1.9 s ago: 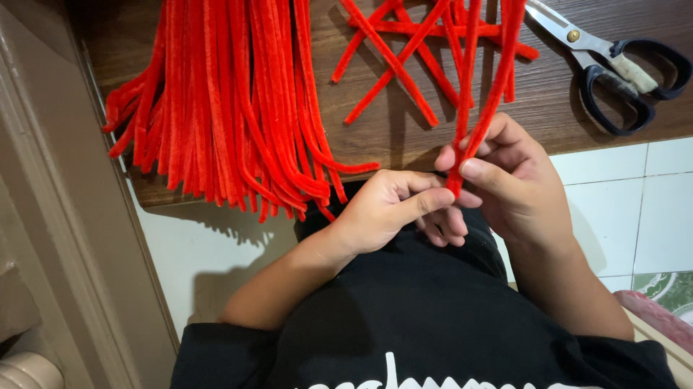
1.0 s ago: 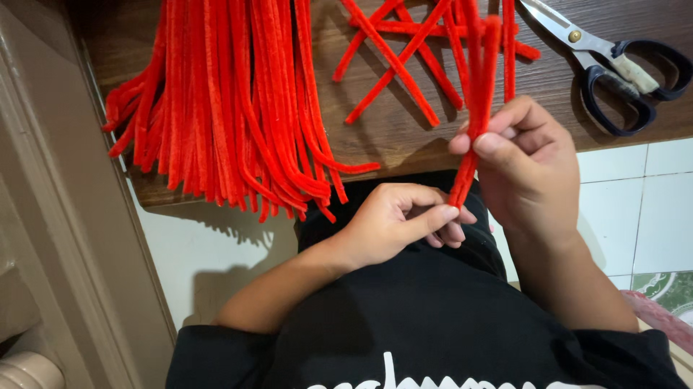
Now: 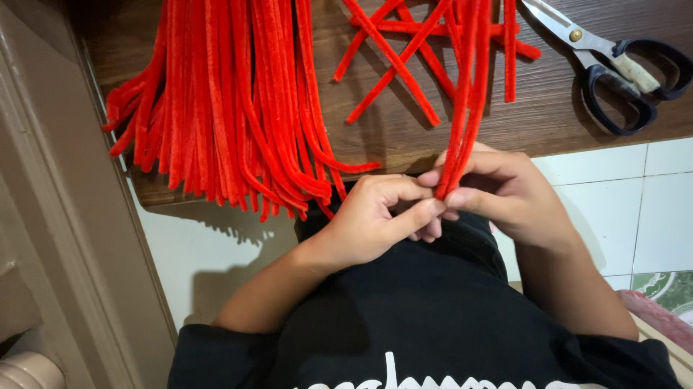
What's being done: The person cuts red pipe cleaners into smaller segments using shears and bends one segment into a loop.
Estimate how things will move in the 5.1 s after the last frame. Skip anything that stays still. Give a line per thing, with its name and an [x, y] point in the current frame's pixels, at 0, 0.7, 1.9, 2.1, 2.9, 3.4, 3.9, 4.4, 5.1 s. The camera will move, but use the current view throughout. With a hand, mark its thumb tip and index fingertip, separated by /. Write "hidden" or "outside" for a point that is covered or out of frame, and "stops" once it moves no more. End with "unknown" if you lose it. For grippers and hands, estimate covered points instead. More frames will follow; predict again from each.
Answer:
red pipe cleaner pair: [466, 97] [481, 96] [480, 102] [490, 96] [509, 97] [499, 107] [499, 161] [485, 136] [470, 109]
left hand: [440, 204]/[442, 224] [422, 191]/[416, 203] [417, 192]/[413, 202] [419, 194]/[419, 203] [426, 217]/[416, 200] [478, 142]/[487, 141] [487, 179]/[488, 183] [472, 159]/[472, 171] [455, 121]/[475, 130]
right hand: [446, 199]/[427, 176] [427, 192]/[422, 177] [460, 133]/[456, 109] [476, 108]/[487, 87] [498, 100]/[522, 83] [484, 126]/[502, 132] [513, 156]/[492, 145] [479, 144]/[473, 128] [603, 91]/[630, 60]

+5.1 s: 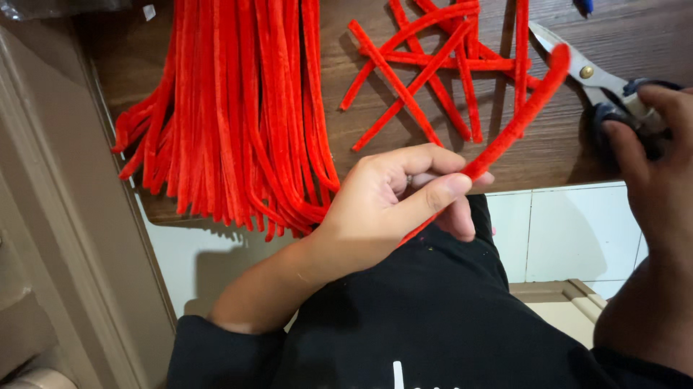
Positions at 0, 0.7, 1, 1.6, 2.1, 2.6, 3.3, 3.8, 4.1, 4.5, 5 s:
black-handled shears: [604, 91] [532, 219] [530, 220] [530, 219] [522, 218] [510, 215] [585, 101] stops
red pipe cleaner pair: [476, 171] [480, 173] [487, 184] [491, 186] [473, 176] [464, 181] [446, 215] [437, 159] [422, 89] stops
short red pipe cleaner piece: hidden hidden hidden hidden hidden hidden hidden [493, 167] [519, 164] [490, 176] [489, 185]
small bunch of long red pipe cleaners: hidden hidden hidden hidden hidden hidden hidden hidden hidden [291, 79] [282, 93]
left hand: [461, 183]/[480, 189] [464, 183]/[474, 183] [473, 197]/[481, 203] [479, 195]/[488, 204] [464, 186]/[474, 192] [455, 187]/[466, 196] [452, 182]/[455, 172] [429, 139]/[425, 98] [333, 104]/[303, 110] [296, 91]/[292, 105] [279, 107]/[272, 94]
right hand: [613, 124]/[641, 95] [542, 286]/[533, 215] [538, 286]/[528, 211] [543, 285]/[522, 216] [516, 255]/[532, 221] [505, 247]/[529, 222] [603, 137]/[639, 87] [490, 183]/[490, 184] [513, 178]/[515, 175] [486, 191]/[488, 187] [482, 200]/[480, 198]

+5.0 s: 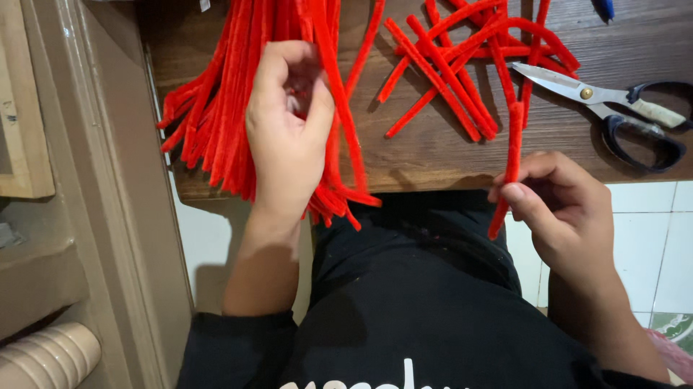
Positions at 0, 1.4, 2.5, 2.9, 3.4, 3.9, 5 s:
short red pipe cleaner piece: [512, 171] [406, 170] [481, 176] [520, 163] [527, 167] [483, 146] [443, 155]
small bunch of long red pipe cleaners: [328, 65] [317, 93] [395, 92] [431, 72] [422, 91] [418, 115] [418, 116]
left hand: [323, 79]/[320, 64] outside/[282, 32] [369, 44]/[397, 69] [457, 143]/[445, 142] [454, 164]/[466, 168] [446, 189]/[450, 199] [444, 184]/[452, 192]
right hand: [505, 185]/[503, 184] [412, 180]/[418, 173] [445, 193]/[445, 183] [475, 176]/[480, 166] [518, 186]/[481, 160] [474, 157]/[475, 130] [453, 219]/[462, 199]

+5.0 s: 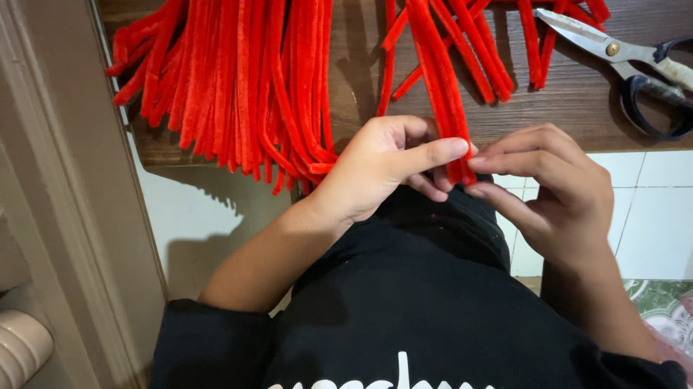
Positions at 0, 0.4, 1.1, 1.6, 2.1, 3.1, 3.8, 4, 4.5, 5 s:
short red pipe cleaner piece: [459, 113] [457, 113] [463, 113] [461, 110] [463, 115] [470, 126] [410, 153] [406, 150] [426, 152] [452, 143]
small bunch of long red pipe cleaners: [433, 65] [436, 68] [441, 67] [439, 65] [440, 69] [453, 77] [404, 81] [401, 77] [429, 82] [467, 75]
left hand: [463, 145]/[466, 156] [469, 152]/[476, 155] [471, 161]/[484, 156] [466, 159]/[476, 163] [470, 165]/[477, 171] [479, 178]/[478, 186] [423, 215]/[414, 212] [421, 213]/[411, 213] [427, 217]/[420, 217] [443, 220]/[433, 217]
right hand: [464, 187]/[477, 165] [464, 181]/[474, 171] [472, 180]/[470, 179] [465, 186]/[462, 181] [459, 192]/[462, 191] [478, 207]/[494, 200] [408, 195]/[401, 194] [396, 178]/[400, 189] [417, 142]/[408, 155] [454, 103]/[446, 109]

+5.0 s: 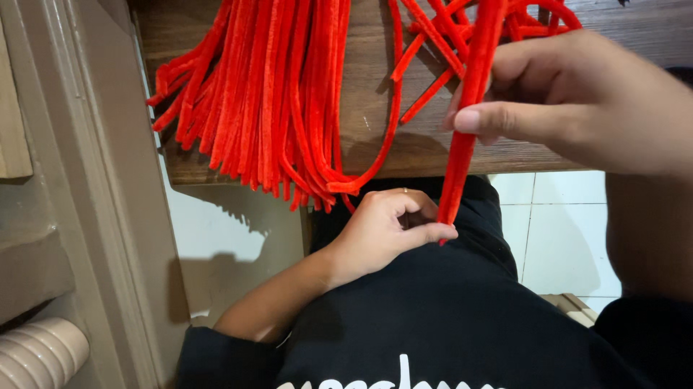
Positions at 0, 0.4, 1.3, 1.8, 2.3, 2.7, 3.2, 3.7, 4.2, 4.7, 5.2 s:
short red pipe cleaner piece: [459, 162] [459, 152] [500, 132] [521, 161] [535, 166] [550, 179] [557, 195] [564, 219] hidden hidden hidden
small bunch of long red pipe cleaners: [471, 103] [460, 97] [465, 88] [471, 106] [484, 110] [482, 113] [473, 128] [500, 160] [498, 160] [535, 157] [538, 132]
left hand: [453, 233]/[443, 230] [462, 213]/[446, 219] [540, 168]/[540, 169] [551, 180]/[552, 179] [541, 156]/[546, 156] [527, 133]/[534, 130] [541, 154]/[542, 149] [565, 215]/[559, 210] [567, 218]/[569, 209] [552, 214]/[566, 181] [540, 183]/[546, 165]
right hand: [460, 128]/[453, 133] [475, 95]/[455, 95] [529, 188]/[544, 189] [558, 215]/[572, 216] [569, 231]/[590, 233] [578, 244]/[602, 245] [591, 249]/[617, 254] [644, 261]/[595, 229] [548, 226]/[529, 243] [559, 215]/[527, 220] [633, 145]/[615, 128]

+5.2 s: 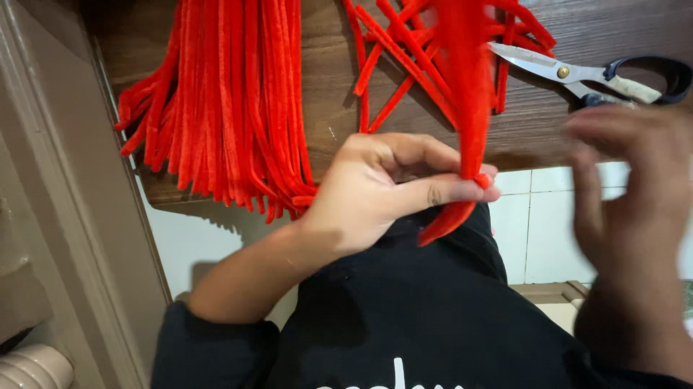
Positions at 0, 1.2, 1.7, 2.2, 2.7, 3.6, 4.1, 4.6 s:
black-handled shears: [586, 80] [550, 195] [528, 203] [524, 202] [512, 201] [646, 52] [608, 22] [608, 22]
short red pipe cleaner piece: hidden hidden hidden hidden hidden hidden [514, 146] [493, 164]
small bunch of long red pipe cleaners: [472, 146] [480, 147] [485, 173] [481, 168] [465, 167] [425, 153] [446, 99] [424, 50]
left hand: [476, 198]/[482, 178] [473, 162]/[475, 170] [484, 187]/[494, 183] [480, 181]/[490, 182] [468, 184]/[475, 181] [425, 98]/[431, 86] [425, 95]/[418, 42] [290, 102]/[266, 100]
right hand: [585, 148]/[569, 129] [554, 269]/[559, 199] [533, 277]/[528, 206] [516, 255]/[531, 217] [508, 246]/[529, 218] [651, 88]/[650, 106] [510, 155]/[514, 159] [493, 169]/[494, 176]

